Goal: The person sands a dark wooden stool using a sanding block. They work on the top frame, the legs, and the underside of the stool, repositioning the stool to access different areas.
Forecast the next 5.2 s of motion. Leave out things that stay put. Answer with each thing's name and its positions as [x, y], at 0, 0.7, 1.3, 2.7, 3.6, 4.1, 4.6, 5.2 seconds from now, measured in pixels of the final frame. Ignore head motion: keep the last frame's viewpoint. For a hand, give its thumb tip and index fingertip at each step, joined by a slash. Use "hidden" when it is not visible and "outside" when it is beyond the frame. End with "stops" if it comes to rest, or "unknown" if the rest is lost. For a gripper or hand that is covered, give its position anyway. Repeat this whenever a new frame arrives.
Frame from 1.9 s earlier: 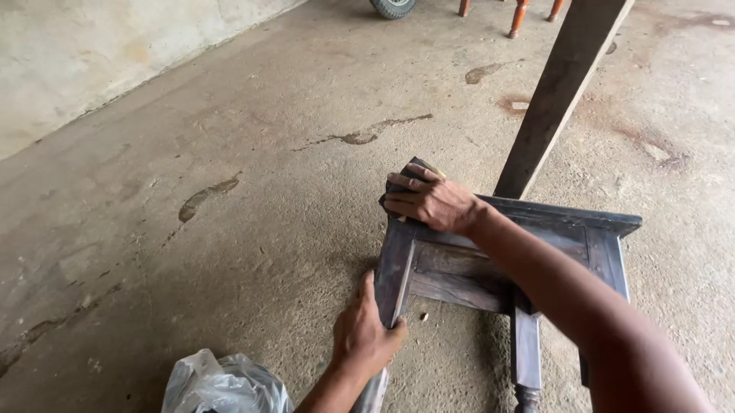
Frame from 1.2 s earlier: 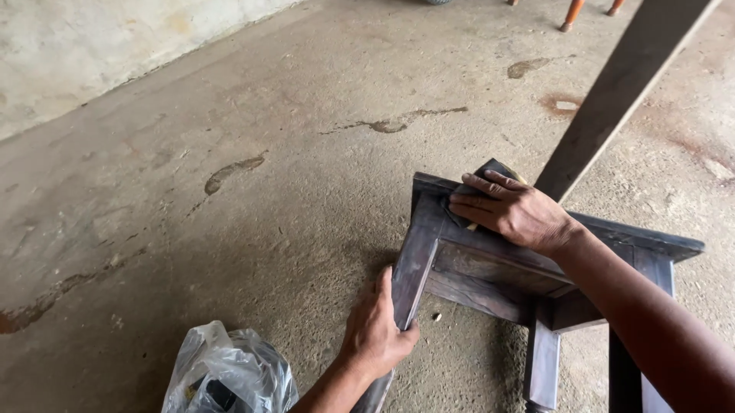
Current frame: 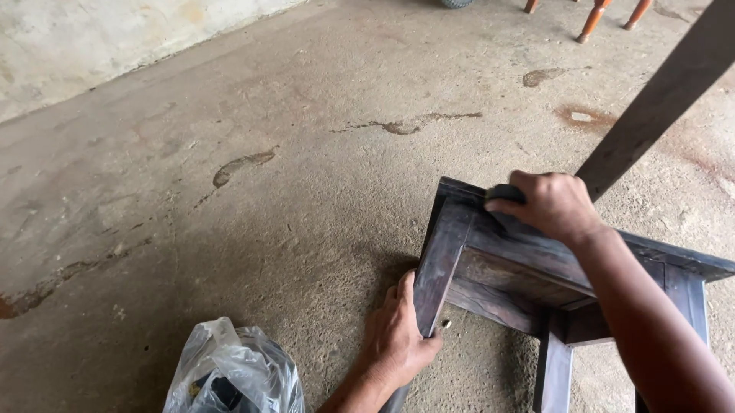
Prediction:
dark wooden stool: [557, 298] [554, 308] [561, 300] [540, 305] [528, 308] [529, 315] [523, 312] [520, 315]
dark gray sanding block: [508, 200] [443, 188] [478, 193] [542, 223] [502, 220] outside [629, 262] [692, 284]
left hand: [436, 334]/[408, 272] [436, 341]/[406, 277] [435, 342]/[401, 275] [425, 341]/[390, 272] [423, 346]/[388, 279] [419, 350]/[384, 282] [413, 346]/[379, 278] [410, 348]/[377, 285]
right hand: [487, 207]/[518, 189] [433, 196]/[463, 183] [468, 198]/[482, 166] [535, 238]/[560, 227] [498, 228]/[520, 217] [723, 292]/outside [626, 268]/[633, 252] [688, 283]/[705, 282]

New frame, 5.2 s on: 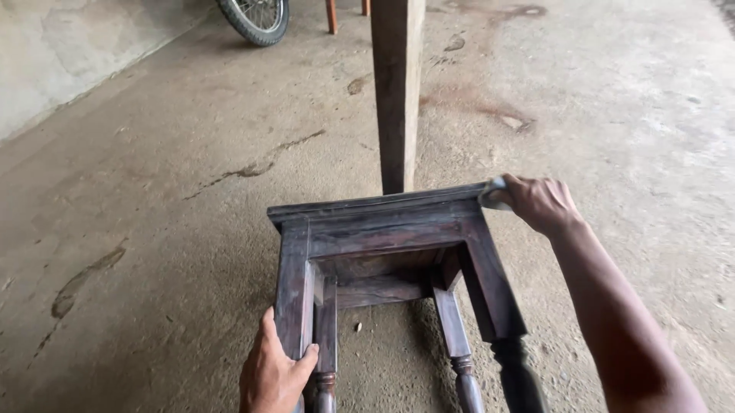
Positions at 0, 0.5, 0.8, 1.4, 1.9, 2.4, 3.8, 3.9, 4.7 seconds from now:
dark wooden stool: [394, 273] [386, 295] [386, 295] [366, 287] [363, 285] [365, 284] [366, 278] [364, 281] [375, 278]
dark gray sanding block: [497, 193] [383, 258] [372, 226] [429, 204] [432, 196] [464, 206] [444, 202] [446, 201] [389, 212]
left hand: [315, 347]/[266, 307] [403, 286]/[402, 261] [386, 224]/[369, 211] [445, 209]/[429, 200] [450, 202]/[434, 194] [472, 195]/[456, 200] [449, 194]/[438, 195] [451, 193]/[438, 197] [403, 212]/[384, 201]
right hand: [493, 194]/[505, 187] [387, 274]/[402, 265] [426, 336]/[423, 290] [426, 355]/[436, 356] [422, 360]/[433, 357] [422, 365]/[438, 363] [420, 365]/[439, 362] [420, 368]/[437, 361] [427, 362]/[446, 358]

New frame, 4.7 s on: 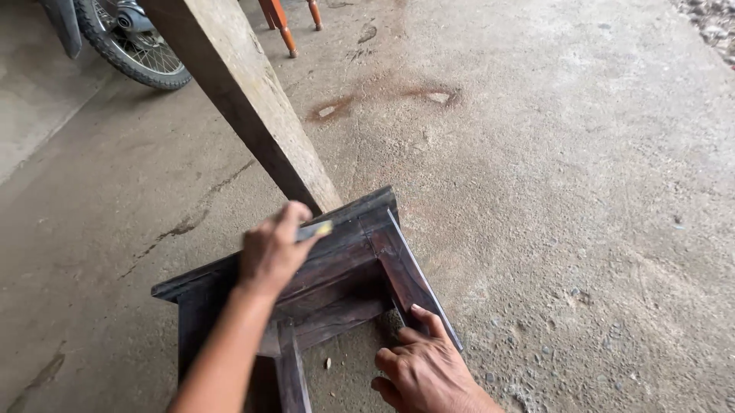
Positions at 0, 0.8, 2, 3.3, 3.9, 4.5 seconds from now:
dark gray sanding block: [311, 232] [379, 209] [336, 214] [333, 215] [387, 183] [376, 193]
left hand: [327, 228]/[303, 221] [379, 194]/[372, 198] [339, 209]/[329, 213] [349, 216]/[326, 212] [397, 178]/[377, 185] [386, 183]/[373, 188]
right hand: [379, 387]/[398, 378] [376, 386]/[392, 378] [378, 370]/[384, 359] [373, 374]/[383, 362] [372, 376]/[378, 361] [379, 375]/[386, 362]

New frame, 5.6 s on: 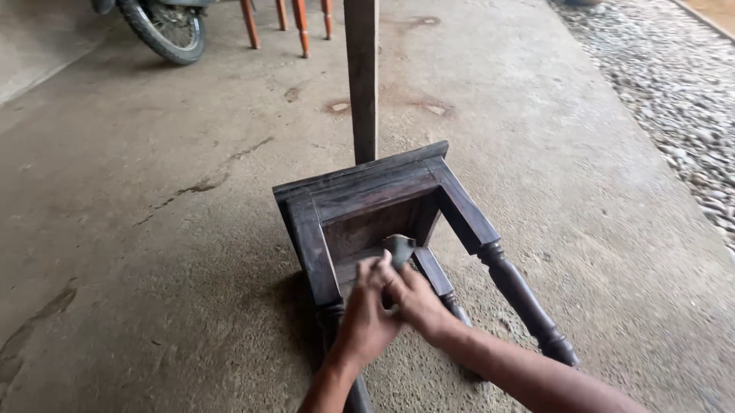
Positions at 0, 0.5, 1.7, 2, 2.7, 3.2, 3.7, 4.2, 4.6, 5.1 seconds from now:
dark wooden stool: [385, 235] [384, 251] [358, 244] [368, 249] [361, 249] [367, 251] stops
dark gray sanding block: [399, 252] [456, 215] outside hidden hidden hidden hidden hidden hidden hidden
white-backed sandpaper sheet: hidden hidden outside outside [440, 233] [426, 222] [428, 224] [433, 228] [430, 221] [428, 218]
left hand: [401, 293]/[380, 253] [333, 305]/[304, 289] [304, 309]/[281, 300] [304, 286]/[248, 263] [304, 266]/[257, 260] [307, 268]/[264, 262] stops
right hand: [379, 271]/[381, 264] [457, 229]/[449, 212] outside/[592, 401] [583, 405]/[581, 399] [430, 206]/[445, 208] [424, 201]/[441, 203] stops

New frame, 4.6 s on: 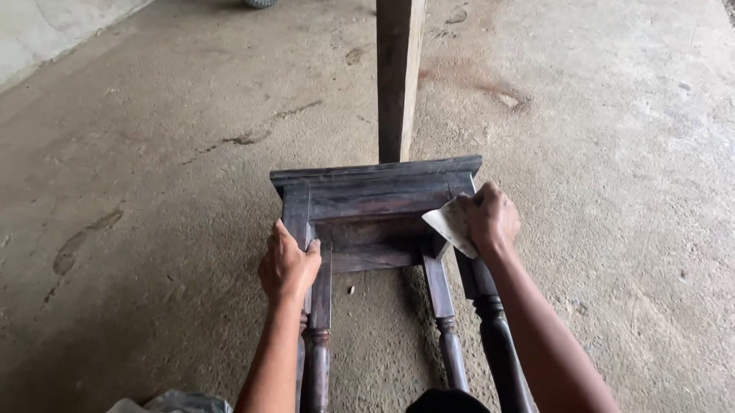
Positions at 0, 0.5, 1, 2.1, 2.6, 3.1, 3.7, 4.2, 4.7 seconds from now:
white-backed sandpaper sheet: [451, 226] [450, 223] [453, 232] [459, 241] [442, 206] [451, 216] [450, 215] [453, 215] [445, 204]
right hand: [459, 204]/[478, 211] [456, 201]/[475, 206] [456, 200]/[475, 205] [462, 210]/[480, 216] [450, 187]/[467, 191] [455, 188]/[471, 193] [455, 188]/[472, 193] [458, 193]/[476, 199] [454, 187]/[472, 192]

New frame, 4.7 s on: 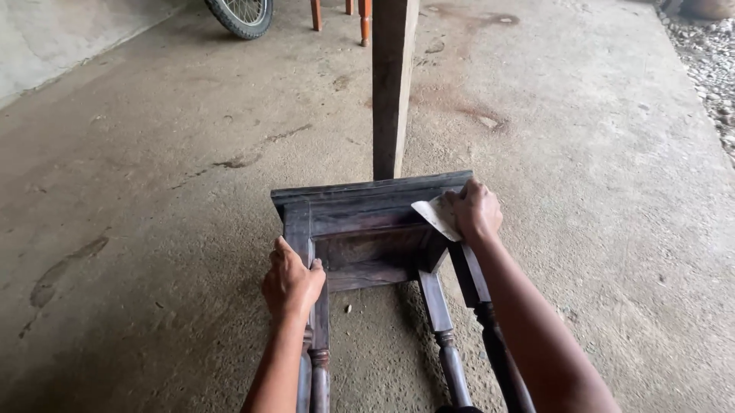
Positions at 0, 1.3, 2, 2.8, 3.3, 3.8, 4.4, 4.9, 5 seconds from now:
dark gray sanding block: hidden hidden [466, 218] [463, 197] [461, 195] [460, 200] [368, 214] [315, 206] [314, 204]
white-backed sandpaper sheet: [439, 215] [583, 381] stops
left hand: [317, 261]/[276, 238] [317, 264]/[275, 243] [322, 265]/[279, 242] [326, 267]/[282, 239] [327, 265]/[282, 238] [326, 264]/[282, 237] [328, 270]/[283, 234] [327, 275]/[292, 236] [328, 274]/[295, 239]
right hand: [447, 197]/[464, 201] outside [459, 233]/[457, 215] [457, 208]/[456, 199] [453, 206]/[451, 193] [459, 215]/[454, 201] [371, 232]/[352, 216] [313, 222]/[298, 206] [318, 225]/[300, 211]

